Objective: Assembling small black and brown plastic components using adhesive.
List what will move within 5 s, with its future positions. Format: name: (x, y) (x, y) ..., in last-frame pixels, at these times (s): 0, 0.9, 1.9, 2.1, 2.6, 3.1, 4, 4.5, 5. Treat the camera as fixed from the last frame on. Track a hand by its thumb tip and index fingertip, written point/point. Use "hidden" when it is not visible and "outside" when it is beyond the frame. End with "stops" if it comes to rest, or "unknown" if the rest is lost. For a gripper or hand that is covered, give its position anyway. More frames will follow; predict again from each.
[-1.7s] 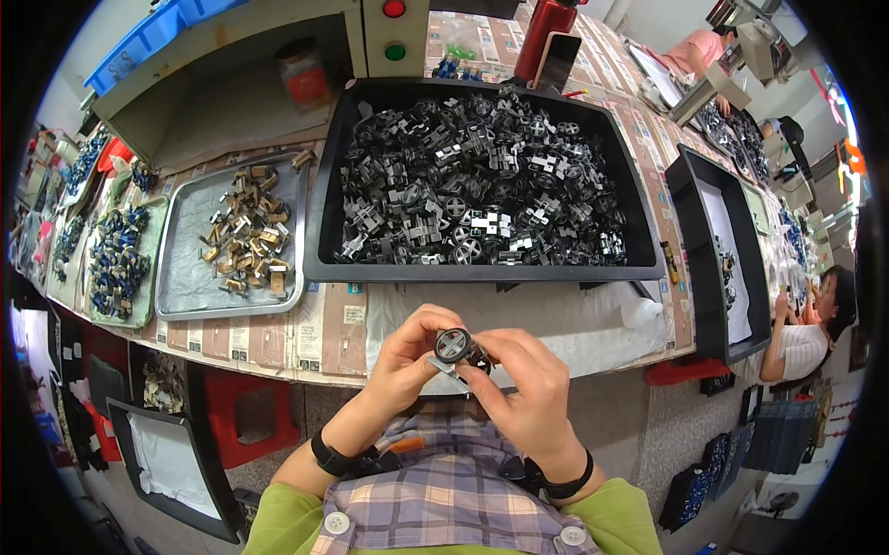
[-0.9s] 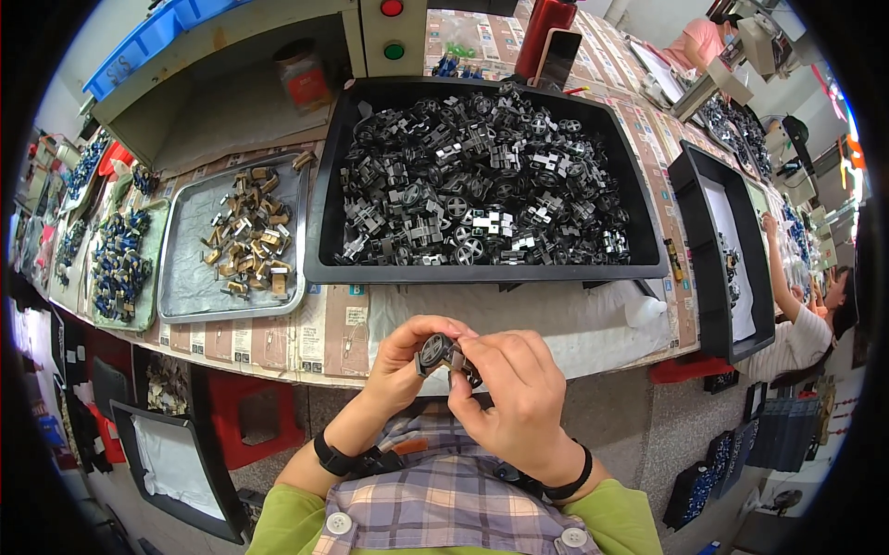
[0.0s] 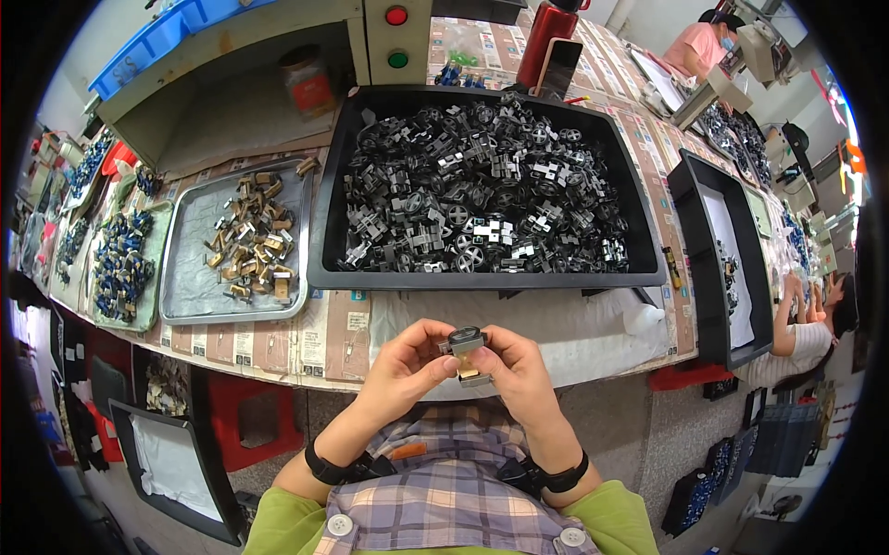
right hand: (469, 351)/(462, 350) (472, 366)/(468, 353) (470, 374)/(473, 345) stops

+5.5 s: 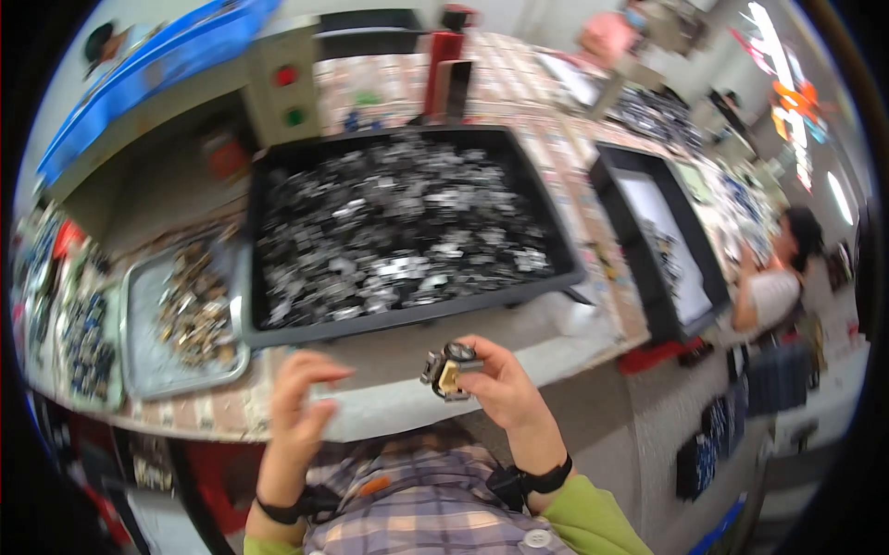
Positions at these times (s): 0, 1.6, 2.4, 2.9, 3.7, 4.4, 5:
left hand: (340, 400)/(344, 376) (222, 357)/(210, 345) (221, 340)/(211, 336) (197, 338)/(191, 339) (202, 357)/(205, 346) (359, 390)/(363, 385) (371, 408)/(378, 397)
right hand: (459, 380)/(448, 350) (525, 335)/(515, 342) (445, 352)/(437, 355) (440, 356)/(433, 360) (408, 369)/(408, 377) (377, 392)/(379, 384) (384, 393)/(390, 392)

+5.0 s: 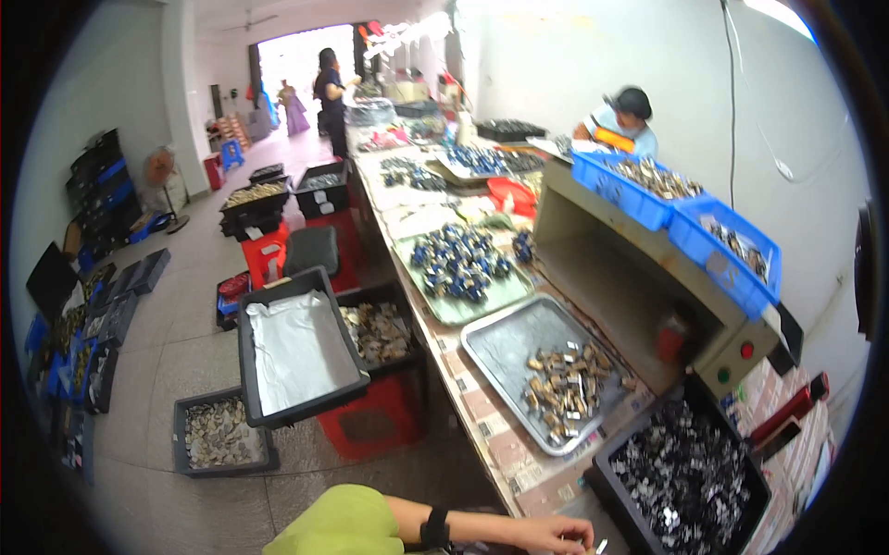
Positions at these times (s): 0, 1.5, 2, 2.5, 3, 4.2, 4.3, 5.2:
black and brown wheeled component: hidden (591, 549) (591, 546) (587, 541) (587, 544) (586, 523) (587, 523) (596, 536)
left hand: (586, 551)/(589, 550) (573, 549)/(596, 533) (579, 546)/(599, 533) (585, 533)/(598, 531) (579, 543)/(600, 537) (574, 538)/(601, 502) (574, 539)/(601, 502) (579, 551)/(610, 519)
right hand: (582, 551)/(580, 553) outside/(600, 550) outside/(594, 552) (571, 553)/(588, 549) outside unknown

